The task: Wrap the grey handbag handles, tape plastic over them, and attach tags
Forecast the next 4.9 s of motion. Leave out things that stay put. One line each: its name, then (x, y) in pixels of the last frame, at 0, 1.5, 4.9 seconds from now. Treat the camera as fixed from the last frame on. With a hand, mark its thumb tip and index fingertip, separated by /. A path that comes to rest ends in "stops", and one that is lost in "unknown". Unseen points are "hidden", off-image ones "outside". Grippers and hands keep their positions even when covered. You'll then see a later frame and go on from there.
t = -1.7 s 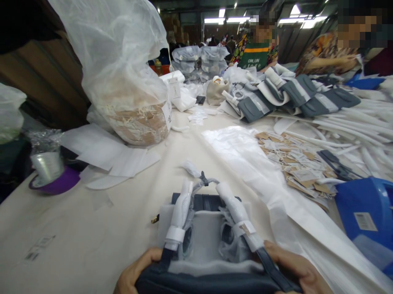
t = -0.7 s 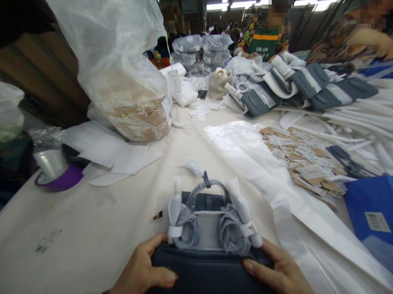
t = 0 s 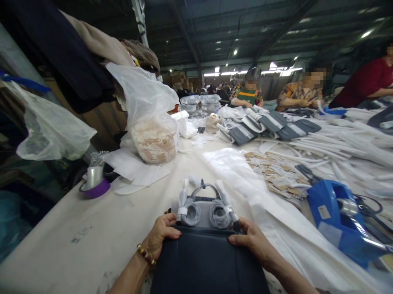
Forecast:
grey handbag with wrapped handles: (208, 253) (204, 221) (204, 221)
left hand: (181, 235)/(187, 220) (209, 194)/(209, 200) unknown
right hand: (231, 239)/(228, 230) outside (210, 212)/(205, 214)

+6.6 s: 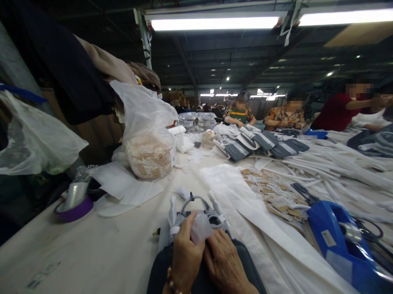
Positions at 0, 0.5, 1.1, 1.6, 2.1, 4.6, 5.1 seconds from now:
translucent plastic strip: (200, 228) (203, 249) (201, 263) (204, 280) outside (205, 269) (205, 277)
right hand: (209, 245)/(202, 241) (213, 247)/(198, 240) (213, 253)/(197, 245) (206, 260)/(194, 252) (211, 286)/(197, 275) unknown

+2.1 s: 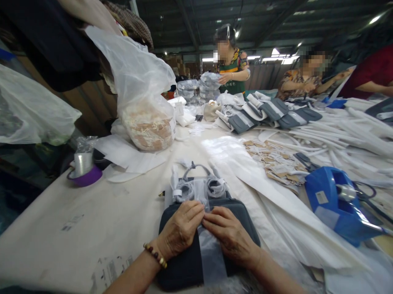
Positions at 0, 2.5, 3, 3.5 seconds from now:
translucent plastic strip: (209, 238) (207, 218) (207, 223) (206, 229)
left hand: (198, 218)/(208, 212) (206, 256)/(219, 242) (208, 284)/(218, 244) (206, 277)/(217, 247)

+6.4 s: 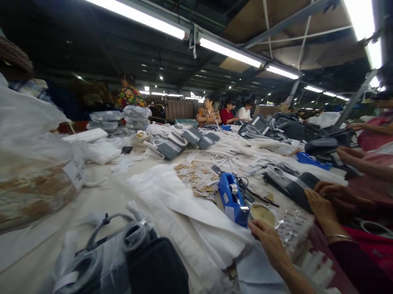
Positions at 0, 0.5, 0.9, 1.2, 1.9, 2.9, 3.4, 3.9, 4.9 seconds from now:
piece of clear tape: (251, 217) (229, 249) outside outside hidden hidden hidden hidden hidden
piece of clear tape: hidden hidden hidden hidden hidden hidden (245, 220) (239, 240) outside
right hand: (247, 220)/(249, 231) (232, 248)/(239, 257) outside outside outside (240, 194)/(244, 206) (249, 222)/(246, 228) (245, 239)/(243, 242) outside/(108, 280)

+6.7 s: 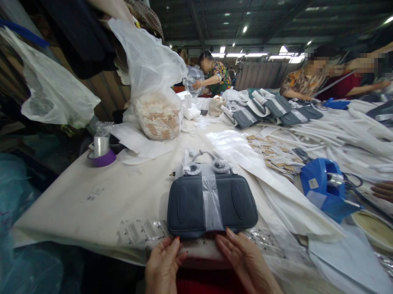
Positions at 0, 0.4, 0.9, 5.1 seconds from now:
grey handbag with wrapped handles: (211, 198) (211, 195) (212, 192) (203, 185)
left hand: (178, 237)/(172, 236) (204, 224)/(204, 221) (202, 219)/(197, 209) unknown
right hand: (228, 229)/(228, 229) (221, 226)/(222, 212) (218, 223)/(219, 216) (272, 163)/(268, 165)

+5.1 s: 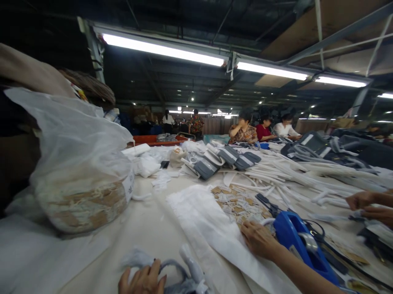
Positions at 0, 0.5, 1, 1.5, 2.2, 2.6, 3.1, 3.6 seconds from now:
brown and white hang tags on string: hidden hidden (264, 206) (284, 206) outside outside hidden hidden

